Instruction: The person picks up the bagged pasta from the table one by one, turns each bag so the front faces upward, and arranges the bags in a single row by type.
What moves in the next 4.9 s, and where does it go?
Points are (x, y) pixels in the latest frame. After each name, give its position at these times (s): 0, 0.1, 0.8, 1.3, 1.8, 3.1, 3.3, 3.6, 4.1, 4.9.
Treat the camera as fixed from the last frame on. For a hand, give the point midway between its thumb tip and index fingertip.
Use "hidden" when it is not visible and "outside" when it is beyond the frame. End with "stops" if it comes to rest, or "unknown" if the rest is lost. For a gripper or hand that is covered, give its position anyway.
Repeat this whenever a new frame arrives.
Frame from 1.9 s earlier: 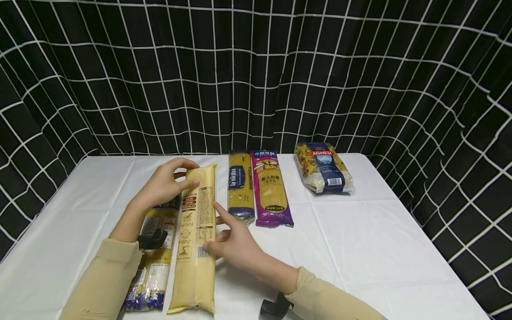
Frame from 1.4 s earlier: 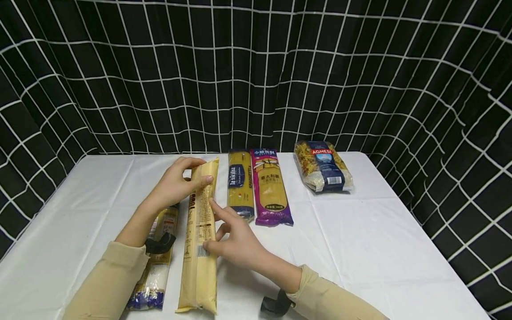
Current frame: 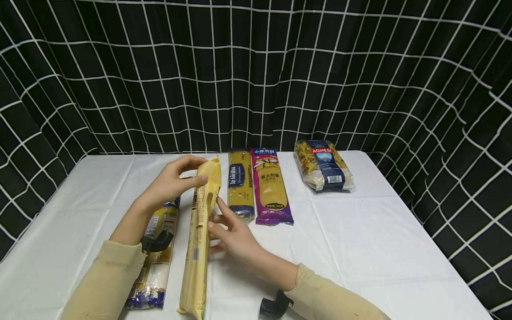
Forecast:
pale yellow spaghetti bag: (200, 233) (201, 233) (200, 229) (197, 227) (200, 221) (211, 199) (211, 193) (211, 185) stops
left hand: (223, 169) (224, 169) (229, 171) (226, 170) (222, 167) (220, 164) (221, 159) (222, 155) (224, 157) (224, 161)
right hand: (228, 205) (229, 203) (230, 199) (234, 202) (236, 198) (241, 179) (239, 173) (239, 168) (238, 170) (237, 172)

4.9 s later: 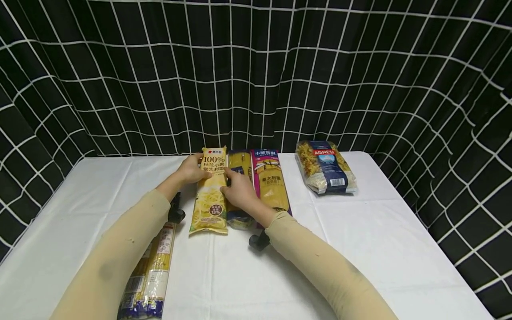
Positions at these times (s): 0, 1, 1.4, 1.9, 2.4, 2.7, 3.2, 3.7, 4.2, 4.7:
clear spaghetti bag with blue ends: (155, 254) (155, 254) (155, 254) (155, 254) (152, 251) (152, 248) (153, 239) (160, 233) (166, 235) (165, 236)
left hand: (224, 163) (213, 168) (187, 181) (185, 192) (186, 191) (184, 186) (183, 173) (184, 167) (194, 170) (191, 169)
right hand: (237, 174) (231, 199) (208, 228) (186, 244) (183, 244) (185, 234) (189, 222) (192, 217) (193, 217) (194, 203)

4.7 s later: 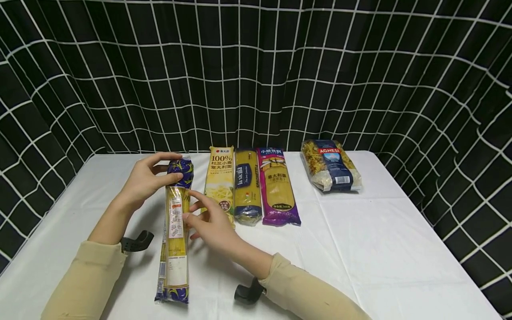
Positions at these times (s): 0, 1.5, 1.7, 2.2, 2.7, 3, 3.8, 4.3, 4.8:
clear spaghetti bag with blue ends: (176, 228) (180, 223) (181, 223) (179, 221) (179, 218) (185, 212) (184, 208) (184, 185) (187, 182)
left hand: (200, 166) (206, 167) (205, 167) (201, 163) (198, 163) (201, 168) (200, 172) (197, 154) (201, 155)
right hand: (203, 198) (212, 191) (212, 191) (215, 192) (213, 193) (218, 188) (218, 187) (216, 167) (217, 166)

